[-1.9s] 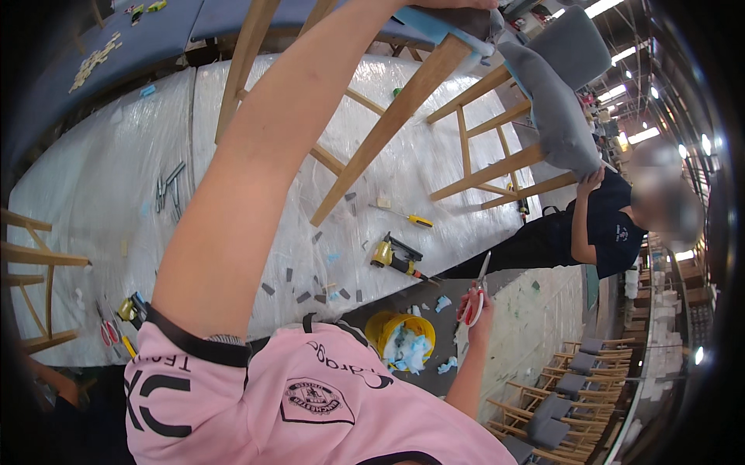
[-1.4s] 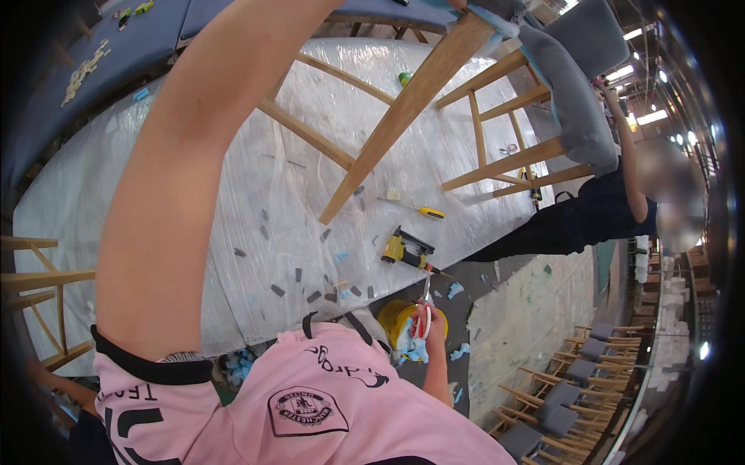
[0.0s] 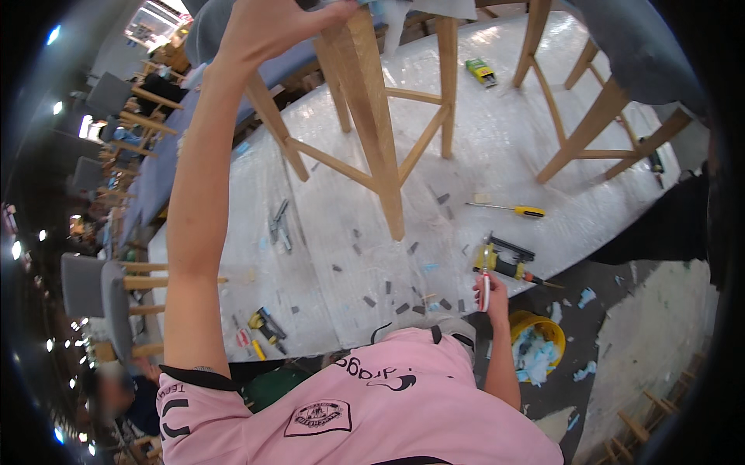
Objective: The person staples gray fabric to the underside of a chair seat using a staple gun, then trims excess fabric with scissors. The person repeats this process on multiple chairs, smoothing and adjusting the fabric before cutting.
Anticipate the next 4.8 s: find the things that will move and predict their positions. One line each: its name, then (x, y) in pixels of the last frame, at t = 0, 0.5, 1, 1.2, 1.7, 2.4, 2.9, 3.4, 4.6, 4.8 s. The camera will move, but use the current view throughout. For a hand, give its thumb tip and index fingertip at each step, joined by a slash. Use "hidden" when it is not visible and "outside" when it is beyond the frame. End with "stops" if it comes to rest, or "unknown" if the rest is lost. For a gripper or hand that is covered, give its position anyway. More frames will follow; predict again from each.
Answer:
red and white scissors: (484, 282) (491, 279) (497, 279) (497, 277) (499, 274) (565, 149) (471, 55) (450, 36) (366, 42) (217, 76)
gray fabric seat cover: (215, 26) (392, 26) (396, 26) (389, 19) outside outside outside outside (295, 23) (235, 16)
left hand: (351, 6)/outside outside outside outside outside (346, 21)/outside (303, 34)/outside (303, 41)/outside (320, 18)/outside outside
right hand: (476, 279)/(478, 273) (482, 276)/(482, 272) (489, 277)/(489, 272) (488, 275)/(488, 271) (490, 271)/(491, 267) (549, 152)/(546, 127) (438, 88)/(466, 52) (418, 66)/(456, 39) (400, 66)/(382, 19) (338, 57)/(313, 24)

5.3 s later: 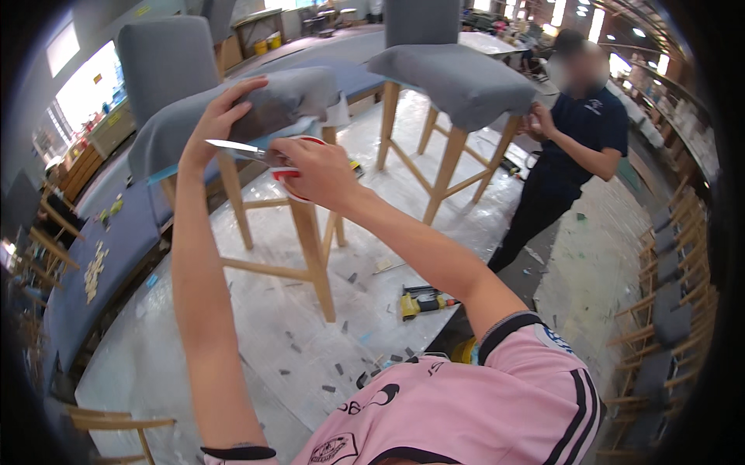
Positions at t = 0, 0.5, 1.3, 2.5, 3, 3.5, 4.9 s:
red and white scissors: (270, 157) (408, 292) (380, 308) hidden (394, 304) stops
gray fabric seat cover: (227, 107) (214, 123) (280, 110) (283, 115) (288, 116) (294, 114) (205, 237)
left hand: (253, 103)/(271, 81) (298, 125)/(274, 76) (290, 134)/(276, 76) (294, 117)/(274, 88) (300, 114)/(283, 83) (305, 126)/(290, 84) (128, 341)/(117, 318)
right hand: (288, 173)/(282, 147) (399, 296)/(402, 288) (377, 316)/(381, 311) (300, 137)/(293, 149) (306, 146)/(290, 164) (293, 151)/(282, 164) (333, 243)/(324, 235)

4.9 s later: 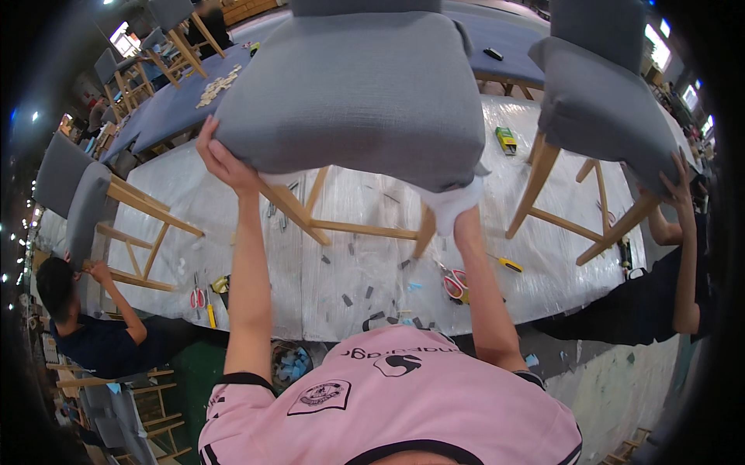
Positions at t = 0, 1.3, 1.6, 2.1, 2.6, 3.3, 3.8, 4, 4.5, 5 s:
gray fabric seat cover: (349, 99) (432, 81) (401, 59) (380, 76) (341, 80) (334, 105) (339, 121) (337, 107) (344, 102) (347, 94)
left hand: (215, 140)/(219, 118) (460, 147)/(450, 115) (403, 124)/(391, 91) (354, 124)/(313, 89) (452, 84)/(404, 51) (302, 180)/(326, 202) (318, 207)/(339, 223) (318, 204)/(337, 221) (313, 197)/(312, 197) (353, 183)/(281, 166)
right hand: (455, 185)/(452, 173) (470, 132)/(464, 128) (488, 72)/(481, 69) (465, 91)/(462, 83) (464, 92)/(468, 82) (346, 173)/(348, 209) (349, 204)/(365, 233) (347, 207)/(364, 233) (331, 225)/(345, 229) (378, 254)/(389, 258)

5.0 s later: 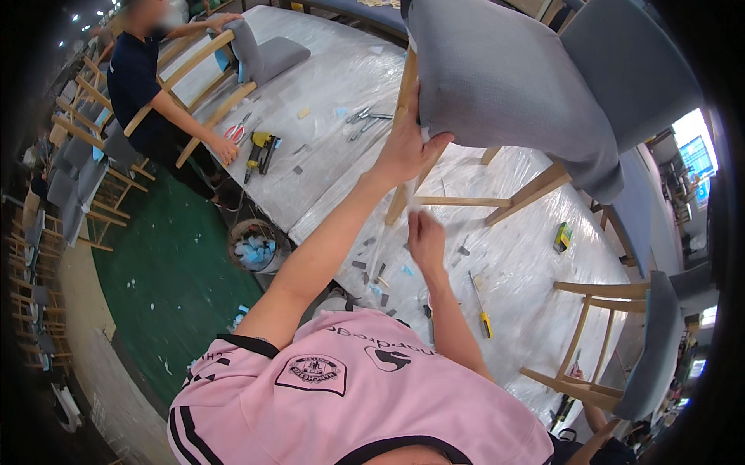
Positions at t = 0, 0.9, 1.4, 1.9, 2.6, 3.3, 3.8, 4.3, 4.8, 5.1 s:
yellow-handled screwdriver: (482, 312) (482, 312) (482, 312) (482, 312) (482, 234) (471, 184) (472, 164) (499, 161) (506, 163) (497, 162)
gray fabric seat cover: (506, 81) (527, 123) (530, 132) (481, 103) (508, 144) (520, 123) (520, 96) (514, 85) (506, 86) (507, 87)
left hand: (457, 141)/(411, 84) (445, 142)/(462, 126) (467, 123)/(463, 114) (454, 134)/(451, 125) (461, 124)/(451, 116) (458, 129)/(451, 122) (463, 117)/(470, 85) (476, 113)/(483, 84) (476, 112)/(486, 92) (477, 113)/(487, 95)
right hand: (414, 215)/(418, 226) (455, 223)/(453, 219) (468, 141)/(467, 138) (467, 261)/(476, 258) (487, 248)/(480, 250) (478, 191)/(477, 193) (475, 168)/(474, 168) (499, 164)/(502, 166) (506, 163)/(507, 163) (500, 162)/(498, 167)

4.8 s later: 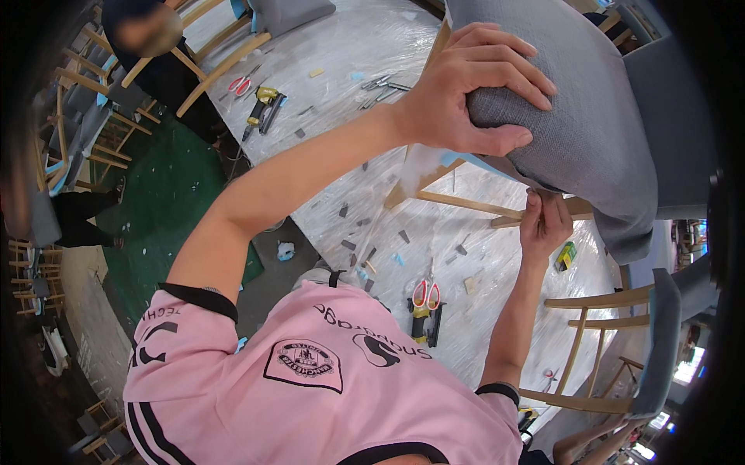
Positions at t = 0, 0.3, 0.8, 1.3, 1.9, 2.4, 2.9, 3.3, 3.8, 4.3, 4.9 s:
yellow-handled screwdriver: (532, 192) (523, 187) (521, 197) hidden hidden (431, 248) (400, 238) stops
gray fabric seat cover: (565, 110) (566, 113) (584, 139) (539, 76) (529, 88) (550, 66) (559, 85) (546, 93) (543, 99) (538, 106) (536, 114)
left hand: (515, 130)/(537, 110) (517, 133)/(537, 115) (534, 169)/(571, 115) (578, 198)/(604, 122) (580, 194)/(605, 123) (572, 194)/(595, 131) (500, 79)/(515, 84) (461, 130)/(448, 145) (450, 126)/(433, 153) (439, 136)/(426, 160) (437, 139)/(428, 159)
right hand: (532, 190)/(533, 188) (526, 188)/(521, 191) (518, 200)/(520, 200) (511, 196)/(517, 194) (491, 192)/(495, 195) (427, 254)/(417, 259) (484, 199)/(465, 197) (494, 166)/(463, 178) (479, 167)/(444, 183) (465, 179)/(438, 197) (455, 175)/(423, 190)

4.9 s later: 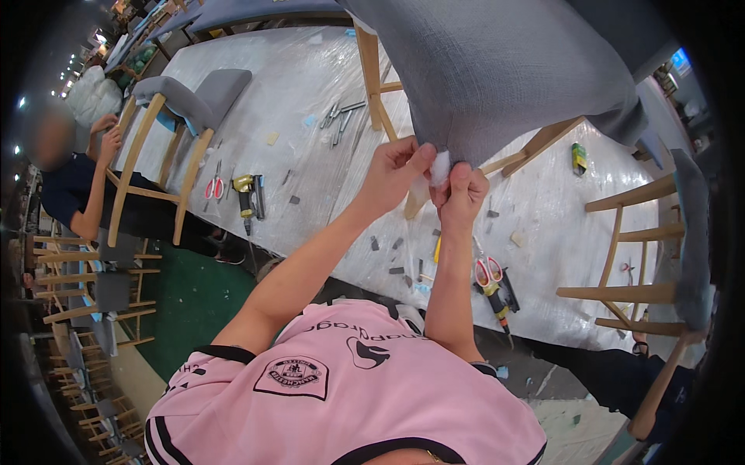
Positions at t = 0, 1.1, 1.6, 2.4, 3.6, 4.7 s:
gray fabric seat cover: (495, 70) (485, 50) (458, 90) (492, 59) (492, 76) (525, 107)
left hand: (429, 146)/(430, 166) (468, 145)/(465, 100) (463, 148)/(462, 105) (466, 137)/(461, 92) (444, 139)/(442, 102) (499, 110)/(520, 62)
right hand: (463, 168)/(442, 195) (481, 160)/(478, 178) (460, 32)/(458, 13) (559, 54)/(545, 26) (471, 145)/(448, 180) (451, 172)/(433, 196)

